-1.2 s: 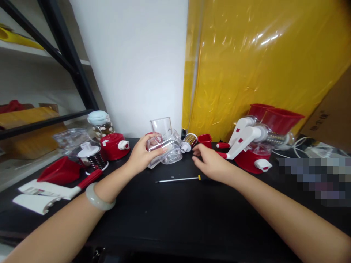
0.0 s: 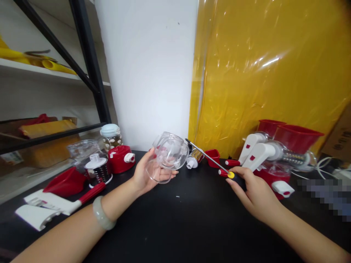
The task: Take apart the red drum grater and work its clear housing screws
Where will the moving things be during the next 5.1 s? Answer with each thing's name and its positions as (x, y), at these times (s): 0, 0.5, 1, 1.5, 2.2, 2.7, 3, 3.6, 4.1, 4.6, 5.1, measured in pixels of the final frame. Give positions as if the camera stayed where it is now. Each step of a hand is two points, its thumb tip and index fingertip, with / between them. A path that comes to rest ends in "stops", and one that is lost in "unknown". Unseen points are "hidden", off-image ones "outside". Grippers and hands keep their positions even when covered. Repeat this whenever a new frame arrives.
clear plastic grater housing: (167, 156) (169, 158) (163, 148) (160, 146) stops
long screwdriver with black and yellow handle: (218, 164) (219, 163) (219, 161) (213, 166) (212, 166) (212, 166) (211, 165) (211, 165) (211, 165) (211, 167) (210, 171)
left hand: (156, 147)/(173, 158) (156, 149)/(174, 159) (153, 145)/(166, 151) (160, 150)/(158, 148) (164, 153)/(159, 146) (163, 152)/(159, 147) (163, 152)/(160, 149) (162, 152)/(160, 149) (163, 152)/(160, 150) (161, 152)/(158, 146) (160, 156)/(157, 143)
right hand: (230, 179)/(230, 173) (231, 178)/(230, 171) (230, 177)/(229, 171) (226, 179)/(225, 175) (225, 181)/(225, 177) (225, 180)/(227, 176) (225, 180)/(226, 174) (227, 179)/(229, 173) (227, 178)/(229, 173) (225, 181)/(220, 173) (228, 184)/(219, 181)

